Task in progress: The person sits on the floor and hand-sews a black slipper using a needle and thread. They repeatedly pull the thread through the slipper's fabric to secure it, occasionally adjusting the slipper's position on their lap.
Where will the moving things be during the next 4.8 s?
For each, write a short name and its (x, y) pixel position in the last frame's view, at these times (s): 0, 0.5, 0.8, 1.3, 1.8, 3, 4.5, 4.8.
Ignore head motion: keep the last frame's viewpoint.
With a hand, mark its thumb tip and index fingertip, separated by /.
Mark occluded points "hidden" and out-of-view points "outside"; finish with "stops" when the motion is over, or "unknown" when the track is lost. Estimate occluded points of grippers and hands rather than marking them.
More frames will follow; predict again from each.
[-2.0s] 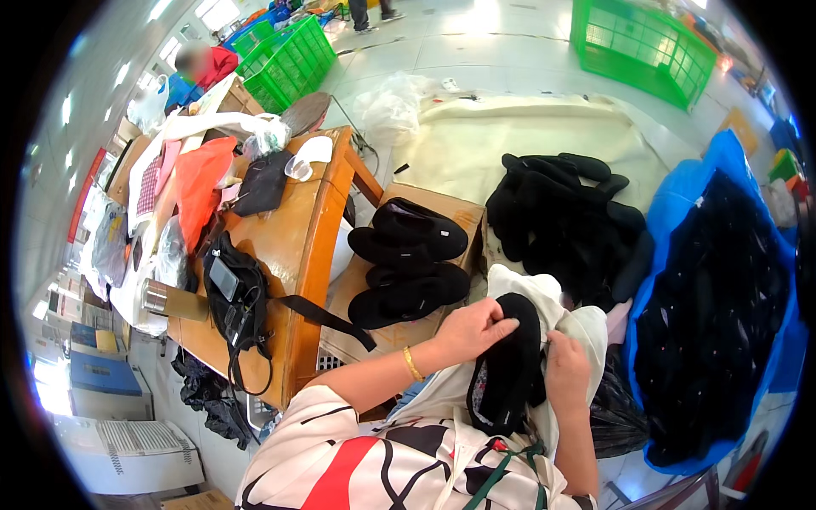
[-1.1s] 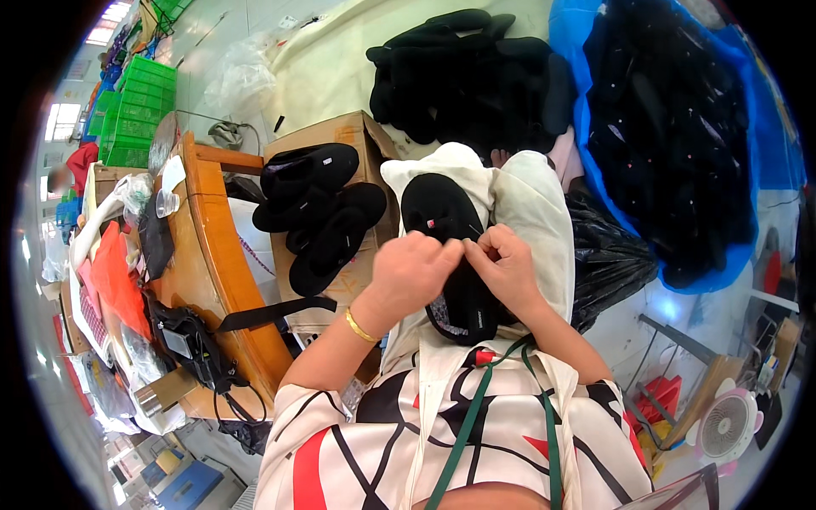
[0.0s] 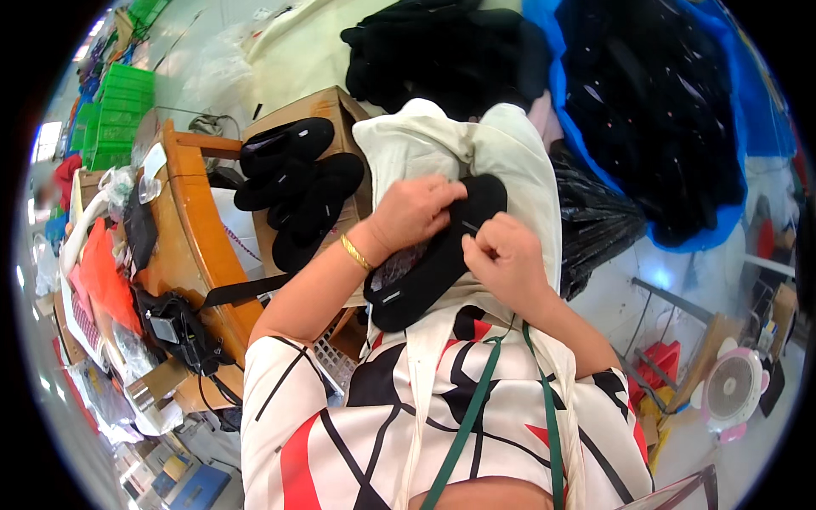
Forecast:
black slipper: (437, 255) (445, 267) (437, 271) (437, 271) (434, 273) (440, 271) (440, 247) (439, 245)
small scissors on green strap: hidden (519, 268) (517, 272) (513, 278) stops
left hand: (446, 213)/(460, 195) (467, 229)/(463, 218) (467, 241)/(458, 245) (452, 228)/(448, 229) (454, 232)/(452, 236) (469, 231)/(463, 205) (489, 297)/(483, 293) (489, 294)/(484, 292)
right hand: (470, 243)/(490, 253) (523, 237)/(519, 229) (484, 259)/(487, 258) (482, 230)/(482, 229) (472, 223)/(473, 223) (505, 213)/(510, 215) (501, 257)/(511, 247) (495, 247)/(506, 241)

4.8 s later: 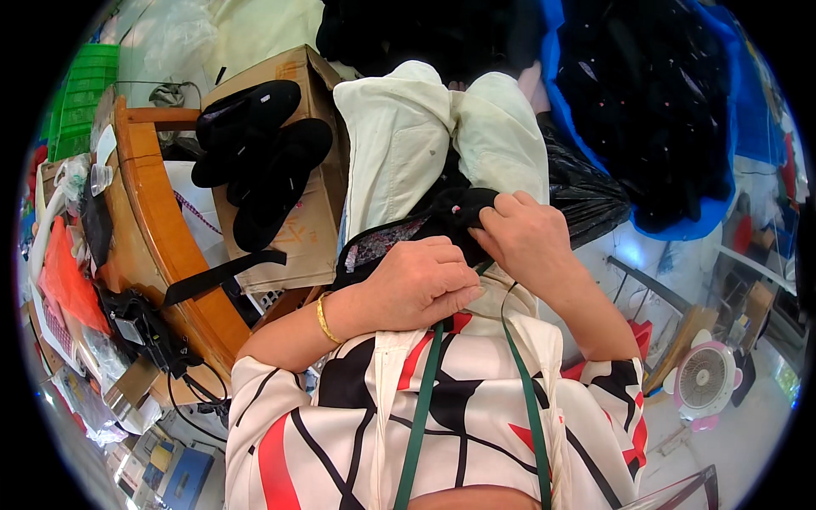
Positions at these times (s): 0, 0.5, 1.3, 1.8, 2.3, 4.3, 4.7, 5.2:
black slipper: (418, 229) (441, 251) (429, 238) (446, 183) (427, 188) hidden hidden hidden
black thread: hidden hidden hidden hidden hidden (327, 248) (332, 239) (357, 204)
left hand: (475, 290)/(470, 287) (427, 222)/(434, 238) (438, 222)/(419, 218) (438, 224)/(432, 215) (452, 198)/(445, 194) (338, 250)/(337, 246) (340, 233)/(343, 238) (348, 213)/(349, 226)
right hand: (480, 233)/(493, 228) (476, 264)/(481, 227) (548, 179)/(537, 173) (530, 187)/(527, 207) (515, 179)/(523, 197) (499, 148)/(491, 150) (477, 167)/(470, 169) (387, 217)/(374, 199)

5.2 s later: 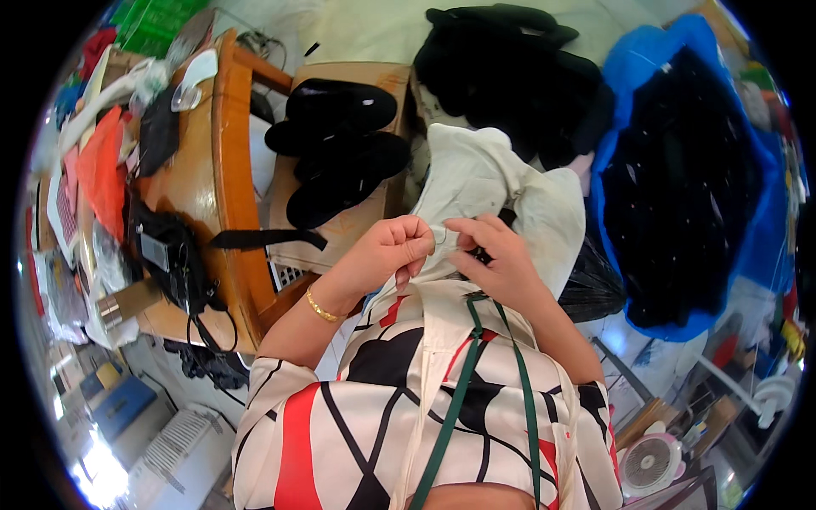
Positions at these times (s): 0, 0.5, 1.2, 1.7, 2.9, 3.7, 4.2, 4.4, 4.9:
sewing needle: (444, 229) (483, 244) (498, 222) (501, 230) (487, 233) (469, 232) (465, 240) (448, 235) (457, 234)
black thread: (440, 235) (475, 242) (493, 215) (499, 230) (464, 197) (460, 229) (446, 210) (439, 210) (451, 214)
left hand: (431, 239)/(426, 249) (468, 241)/(470, 247) (485, 201)/(488, 213) (503, 241)/(506, 244) (479, 224)/(479, 224) (444, 207)/(451, 223) (457, 264)/(451, 268) (449, 264)/(450, 254) (449, 227)/(451, 224)
right hand: (459, 254)/(455, 236) (490, 241)/(496, 242) (529, 227)/(519, 228) (515, 226)/(507, 227) (503, 228)/(497, 231) (476, 235)/(475, 242) (461, 236)/(458, 241) (452, 238)/(451, 243) (463, 245)/(465, 243)

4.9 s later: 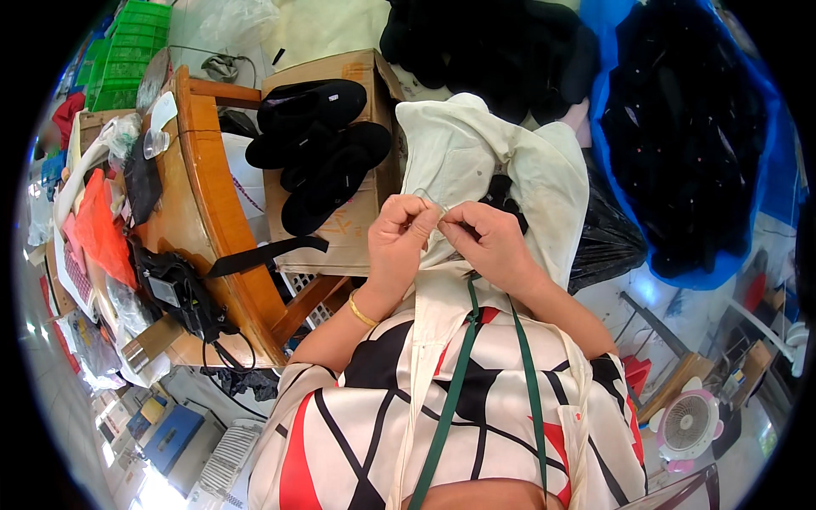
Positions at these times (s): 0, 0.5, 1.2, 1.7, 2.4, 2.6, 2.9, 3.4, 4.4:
sewing needle: (441, 217) (454, 221) (452, 222) (452, 217) (455, 217) (455, 212) (464, 203) hidden hidden
black thread: (431, 196) (444, 221) (447, 221) (449, 215) (452, 219) (453, 215) (461, 208) (464, 214) (394, 239)
left hand: (432, 211)/(434, 207) (437, 204)/(439, 212) (434, 201)/(438, 210) (432, 195)/(439, 204) (435, 190)/(440, 201) (435, 188)/(441, 199) (446, 191)/(453, 198) (455, 192)/(460, 207) (358, 186)/(366, 189)
right hand: (449, 228)/(452, 224) (459, 228)/(460, 212) (461, 225)/(465, 220) (456, 222)/(458, 222) (462, 215)/(458, 220) (462, 213)/(460, 218) (467, 206)/(470, 214) (470, 207)/(466, 217) (417, 274)/(421, 269)

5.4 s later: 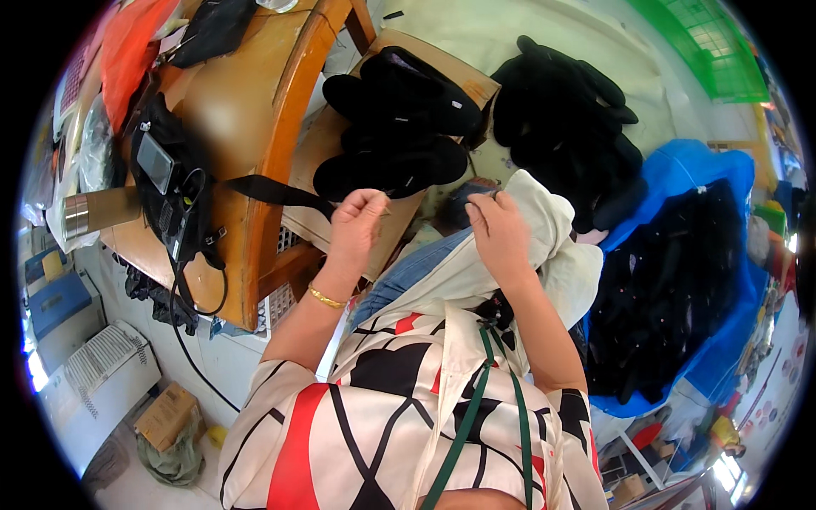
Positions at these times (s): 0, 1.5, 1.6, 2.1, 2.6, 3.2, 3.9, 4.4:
black thread: (427, 213) (479, 249) (486, 271) (561, 268) (625, 294) (621, 289) (592, 268) (570, 261)
left hand: (381, 197)/(384, 201) (358, 243)/(355, 247) (354, 248)/(349, 251) (411, 227)/(409, 236) (619, 418)/(635, 395) (573, 245)/(562, 248) (513, 192)/(508, 198) (487, 185)/(481, 191)
right hand: (467, 210)/(471, 199) (676, 257)/(672, 248) (720, 273)/(715, 273) (737, 304)/(732, 302) (634, 307)/(630, 299) (696, 350)/(692, 356) (695, 382)/(694, 382) (680, 382)/(681, 379)

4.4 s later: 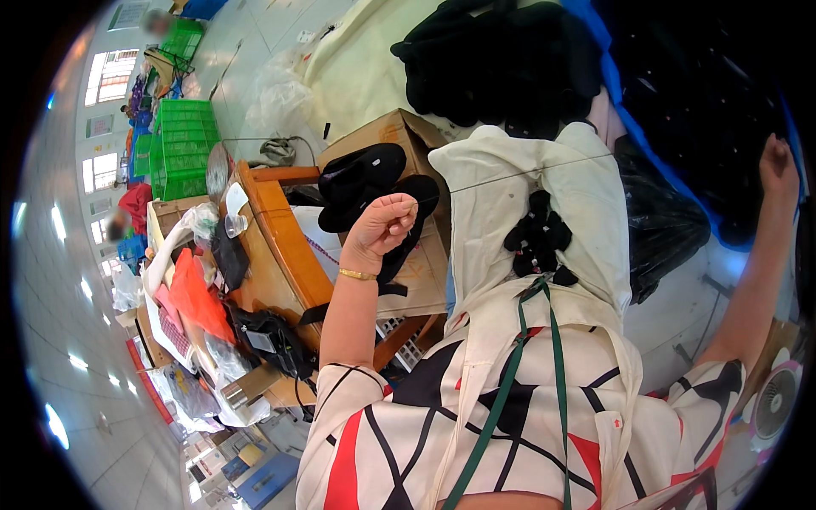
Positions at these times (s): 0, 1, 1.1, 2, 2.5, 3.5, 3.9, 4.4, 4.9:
sewing needle: hidden hidden hidden hidden (545, 242) (489, 232) (489, 245) (510, 228) (513, 211)
black thread: (529, 171) (556, 176) (554, 173) (546, 177) (560, 172) (546, 179) (546, 178) (566, 172) (565, 172)
small scissors on green strap: (534, 286) (534, 286) (534, 286) (537, 293) (559, 270) (509, 244) (510, 252) (512, 261) (512, 261)
left hand: (407, 201)/(409, 208) (463, 212)/(464, 220) (473, 210)/(475, 219) (468, 207)/(478, 211) (484, 222)/(491, 229) (480, 214)/(484, 214) (480, 214)/(486, 216) (497, 231)/(502, 235) (492, 235)/(492, 230)

